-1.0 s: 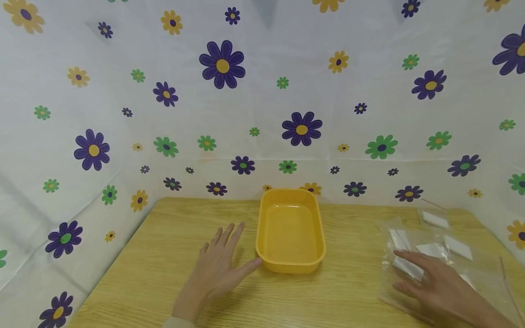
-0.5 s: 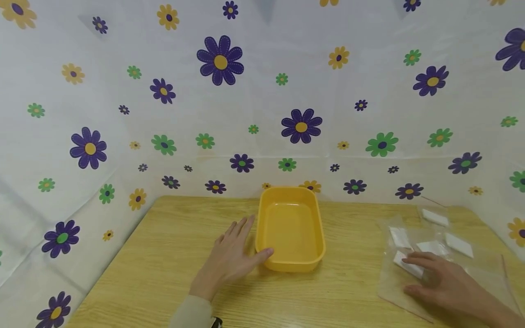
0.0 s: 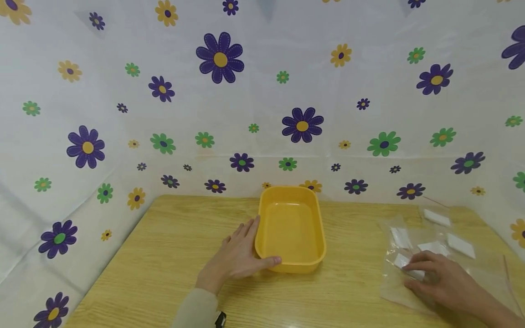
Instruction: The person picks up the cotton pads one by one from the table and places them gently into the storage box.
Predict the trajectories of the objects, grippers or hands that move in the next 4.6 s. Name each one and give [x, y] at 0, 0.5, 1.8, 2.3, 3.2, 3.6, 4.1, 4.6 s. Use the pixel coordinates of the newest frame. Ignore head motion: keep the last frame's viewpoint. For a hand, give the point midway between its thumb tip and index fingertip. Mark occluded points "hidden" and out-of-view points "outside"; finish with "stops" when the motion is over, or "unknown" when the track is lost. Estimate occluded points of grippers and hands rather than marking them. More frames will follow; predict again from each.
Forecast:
cotton pad in clear zip bag: [407, 266] [402, 268] [378, 255] [373, 258] [332, 214] [311, 209] [295, 213] [290, 217]
right hand: [400, 277] [400, 274] [372, 261] [376, 260] [340, 213] [319, 208] [302, 211] [293, 218]

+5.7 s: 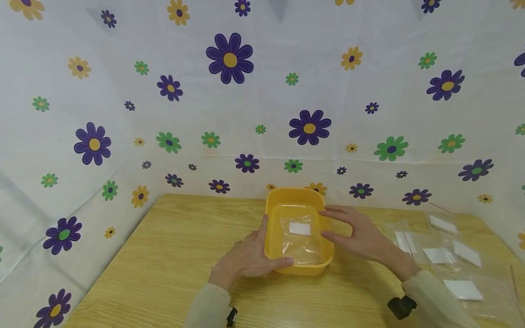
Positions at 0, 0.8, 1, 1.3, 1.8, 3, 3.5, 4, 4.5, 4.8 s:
cotton pad in clear zip bag: [404, 241] [404, 241] [404, 241] [404, 241] [404, 241] [391, 237] [389, 238] [388, 237] [381, 231] [371, 228]
right hand: [320, 221] [366, 218] [373, 217] [380, 219] [396, 228] [379, 229] [378, 234] [379, 235] [373, 226] [364, 224]

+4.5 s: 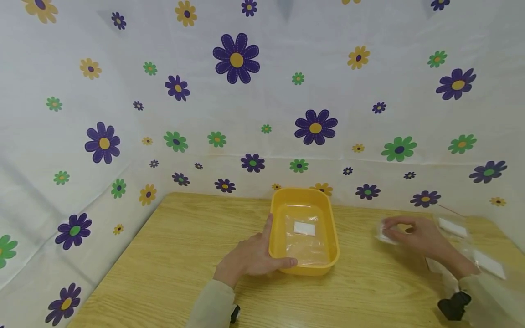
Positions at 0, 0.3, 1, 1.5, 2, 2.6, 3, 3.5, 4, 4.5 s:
cotton pad in clear zip bag: [387, 232] [377, 229] [351, 222] [326, 224] [312, 229] stops
right hand: [380, 228] [371, 225] [348, 218] [323, 221] [311, 226] [305, 226] [306, 224] [316, 226] [333, 232] [373, 233]

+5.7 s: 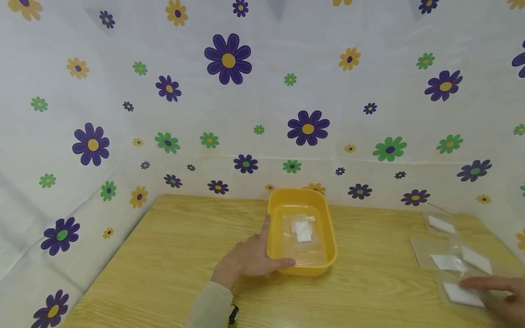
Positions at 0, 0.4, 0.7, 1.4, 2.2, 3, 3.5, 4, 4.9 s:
cotton pad in clear zip bag: hidden [420, 264] [412, 261] [408, 258] [378, 231] [321, 217] [302, 223] [299, 223] [300, 231]

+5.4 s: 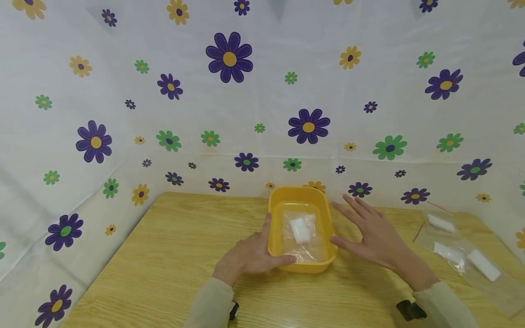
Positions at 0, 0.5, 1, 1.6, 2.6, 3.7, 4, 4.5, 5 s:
cotton pad in clear zip bag: [483, 264] [483, 264] [483, 264] [483, 264] [483, 264] [471, 268] [465, 271] stops
right hand: [331, 219] [353, 222] [381, 226] [415, 231] [447, 246] [450, 257] [448, 256] [446, 264] [448, 266]

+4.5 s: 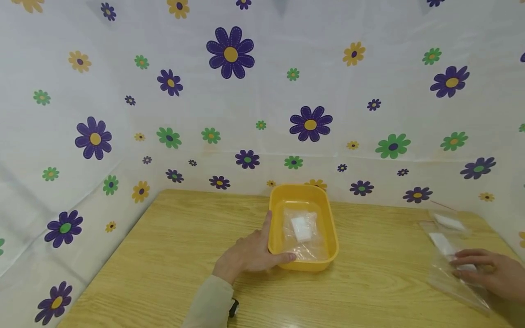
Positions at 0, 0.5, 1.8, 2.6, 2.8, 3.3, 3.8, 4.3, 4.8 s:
cotton pad in clear zip bag: [465, 270] [465, 273] [440, 241] [407, 224] [399, 221] [377, 215] [354, 213] [331, 212] [309, 215]
right hand: [447, 264] [450, 266] [429, 236] [402, 223] [396, 221] [375, 218] [353, 215] [332, 212] [314, 214]

